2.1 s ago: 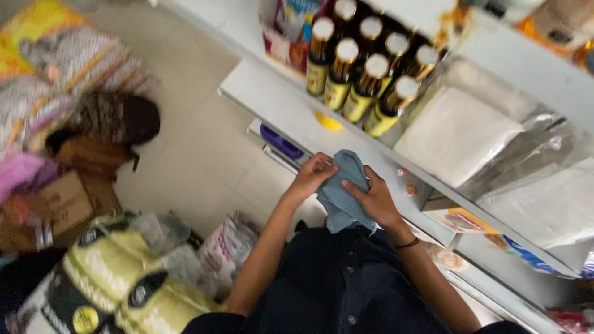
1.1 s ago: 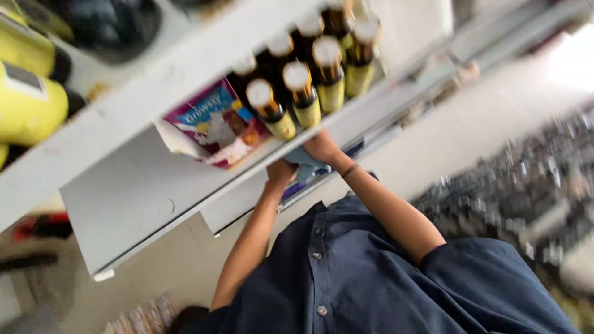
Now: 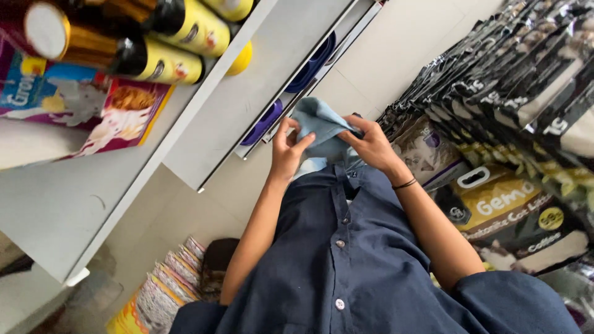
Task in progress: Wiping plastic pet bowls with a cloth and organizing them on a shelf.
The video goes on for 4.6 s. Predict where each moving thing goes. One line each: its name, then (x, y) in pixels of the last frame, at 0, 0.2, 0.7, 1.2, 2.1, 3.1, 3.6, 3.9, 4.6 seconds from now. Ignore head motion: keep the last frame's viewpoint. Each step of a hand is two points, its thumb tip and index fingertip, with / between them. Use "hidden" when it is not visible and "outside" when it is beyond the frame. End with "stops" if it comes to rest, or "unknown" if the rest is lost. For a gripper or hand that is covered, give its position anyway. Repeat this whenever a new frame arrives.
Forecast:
light blue cloth: (321, 128) (323, 122) (305, 135) (318, 202) (277, 214) (303, 195) (310, 165) (323, 136) (317, 137)
yellow double pet bowl: (239, 59) (239, 59) (239, 59) (239, 59) (239, 59) (239, 59) (239, 59) (239, 59) (256, 105)
left hand: (314, 135)/(302, 132) (313, 137)/(296, 134) (300, 150)/(262, 125) (297, 193)/(297, 178) (267, 215)/(257, 189) (282, 178)/(274, 183) (275, 156)/(277, 156) (261, 92)/(244, 88) (272, 107)/(232, 102)
right hand: (339, 135)/(335, 122) (341, 142)/(333, 123) (322, 131)/(317, 127) (330, 202)/(321, 188) (285, 228)/(280, 207) (308, 215)/(307, 180) (323, 165)/(316, 155) (338, 125)/(325, 114) (330, 128)/(320, 117)

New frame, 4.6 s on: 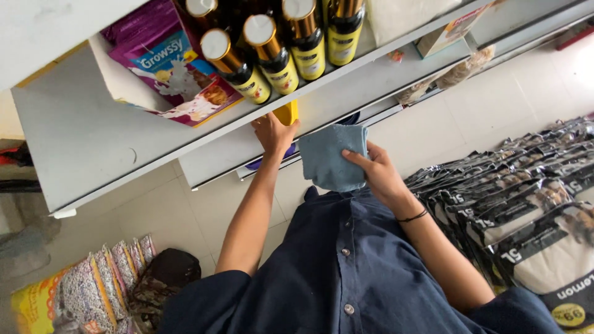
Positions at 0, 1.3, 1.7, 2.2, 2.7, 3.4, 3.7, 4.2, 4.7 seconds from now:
light blue cloth: (332, 156) (319, 163) (314, 188) (328, 196) (318, 174) (311, 152) (316, 150) (305, 160) (304, 166)
yellow double pet bowl: (286, 112) (263, 139) (276, 168) (242, 160) (228, 159) (224, 140) (231, 141) (231, 149) (226, 144)
yellow double pet bowl: hidden (283, 143) (283, 167) (269, 174) (259, 148) (248, 135) (248, 135) (248, 135) (275, 125)
left hand: (298, 120)/(266, 102) (278, 173)/(267, 142) (285, 198)/(288, 172) (265, 195)/(260, 162) (247, 180)/(243, 144) (242, 140)/(239, 118) (247, 140)/(235, 119) (245, 144)/(243, 134) (225, 135)/(237, 123)
right hand: (347, 152)/(341, 141) (321, 163)/(318, 154) (302, 176)/(298, 175) (318, 177)/(313, 173) (312, 141)/(310, 152) (311, 141)/(311, 139) (319, 135)/(318, 129) (312, 159)/(320, 147) (312, 162)/(302, 133)

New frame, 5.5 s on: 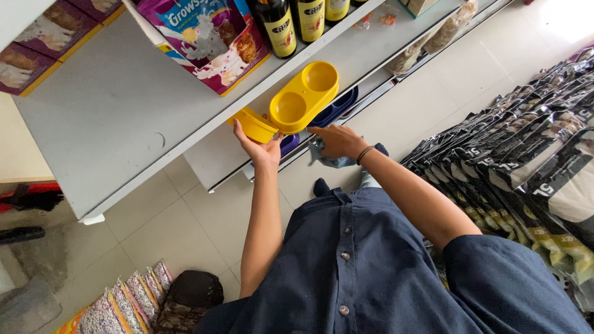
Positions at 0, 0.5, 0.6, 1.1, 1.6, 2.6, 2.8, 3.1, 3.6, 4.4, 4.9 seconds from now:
light blue cloth: (329, 155) (319, 147) (319, 148) (341, 174) (330, 145) (336, 142) (347, 148) (350, 149) (339, 119) (325, 118) (355, 98)
yellow double pet bowl: (253, 125) (250, 125) (251, 126) (244, 128) (250, 139) (310, 118) (321, 123) (316, 121) (326, 144) (332, 93) (327, 151)
yellow double pet bowl: (303, 96) (325, 92) (325, 91) (260, 73) stops
left hand: (234, 124)/(239, 115) (227, 126)/(245, 108) (229, 127)/(246, 109) (220, 128)/(229, 113) (244, 138)/(244, 142) (295, 142)/(307, 121) (294, 135)/(312, 118) (294, 134)/(309, 116) (308, 151)/(320, 132) (328, 168)/(333, 154) (304, 159)/(320, 142)
right hand: (324, 152)/(308, 129) (309, 133)/(305, 126) (310, 129)/(305, 126) (320, 151)/(320, 149) (311, 121)/(317, 108) (325, 195)/(317, 155) (324, 197)/(321, 166) (325, 178)/(325, 155) (337, 124)/(337, 88) (302, 155)/(302, 123) (378, 96)/(361, 78)

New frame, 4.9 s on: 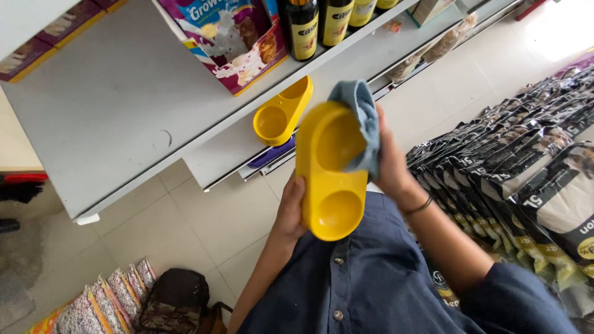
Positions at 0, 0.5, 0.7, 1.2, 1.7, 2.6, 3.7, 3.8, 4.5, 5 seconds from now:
light blue cloth: (360, 121) (350, 163) (326, 192) (315, 200) (313, 161) (319, 186) (321, 185) (329, 177) (344, 164) (388, 162)
yellow double pet bowl: (330, 172) (330, 163) (316, 132) (326, 139) (327, 203) (306, 167) (285, 159) (286, 158) (346, 170) (350, 85)
left hand: (307, 180)/(323, 162) (299, 167)/(303, 143) (303, 153)/(319, 137) (278, 177)/(320, 154) (290, 182)/(318, 169) (283, 168)/(306, 159) (277, 161)/(284, 141) (285, 161)/(277, 140) (353, 198)/(324, 136) (355, 106)/(337, 68)
right hand: (384, 122)/(367, 101) (351, 186)/(375, 150) (324, 226)/(321, 195) (319, 216)/(323, 166) (322, 167)/(322, 136) (321, 197)/(332, 191) (319, 190)/(314, 177) (339, 178)/(329, 165) (348, 161)/(343, 160) (413, 146)/(396, 147)

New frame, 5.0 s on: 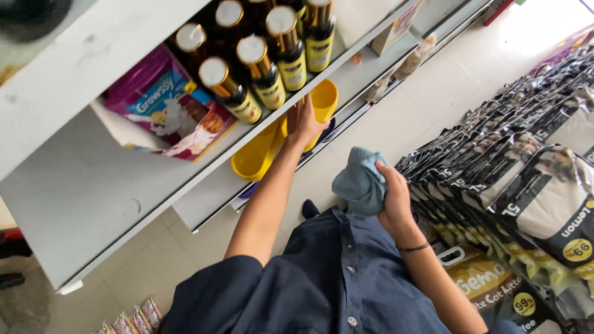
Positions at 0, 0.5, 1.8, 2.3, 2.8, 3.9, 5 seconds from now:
light blue cloth: (360, 181) (356, 174) (314, 201) (310, 208) (290, 187) (295, 204) (340, 178)
yellow double pet bowl: (316, 107) (304, 117) stops
yellow double pet bowl: (258, 151) (264, 135) (233, 261) (263, 236) (252, 261) (292, 186) (320, 224)
left hand: (329, 122)/(306, 87) (277, 138)/(255, 134) (296, 231)/(256, 195) (288, 221)/(265, 189) (299, 237)/(261, 199) (288, 204)/(269, 189) (303, 224)/(323, 209)
right hand: (381, 163)/(366, 164) (376, 156)/(360, 157) (317, 200)/(319, 191) (282, 240)/(285, 229) (297, 181)/(301, 176) (308, 230)/(303, 214) (338, 191)/(350, 174)

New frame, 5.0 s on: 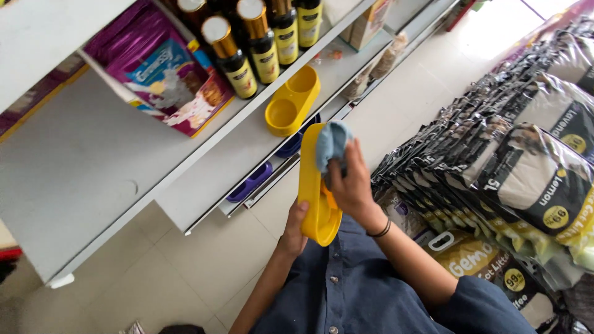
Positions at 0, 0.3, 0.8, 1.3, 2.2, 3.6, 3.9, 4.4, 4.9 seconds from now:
light blue cloth: (332, 148) (303, 174) (323, 212) (336, 195) (273, 136) (278, 132) (261, 155) (260, 160) (253, 161)
yellow double pet bowl: (318, 186) (265, 160) (295, 103) (299, 100) (253, 123) (259, 107) stops
stack of orange, yellow and blue pet bowls: hidden hidden hidden hidden hidden hidden (223, 144) (225, 150) (223, 158)
left hand: (300, 200)/(318, 187) (266, 185)/(267, 170) (300, 114)/(274, 98) (302, 126)/(276, 96) (262, 135)/(236, 125) (225, 125)/(212, 114) (227, 153)/(211, 139) (233, 163)/(191, 143) (223, 154)/(206, 141)
right hand: (331, 162)/(341, 143) (324, 178)/(323, 168) (330, 225)/(330, 218) (345, 202)/(340, 191) (276, 135)/(278, 123) (284, 137)/(280, 132) (268, 155)/(264, 149) (268, 160)/(262, 153) (259, 161)/(255, 156)

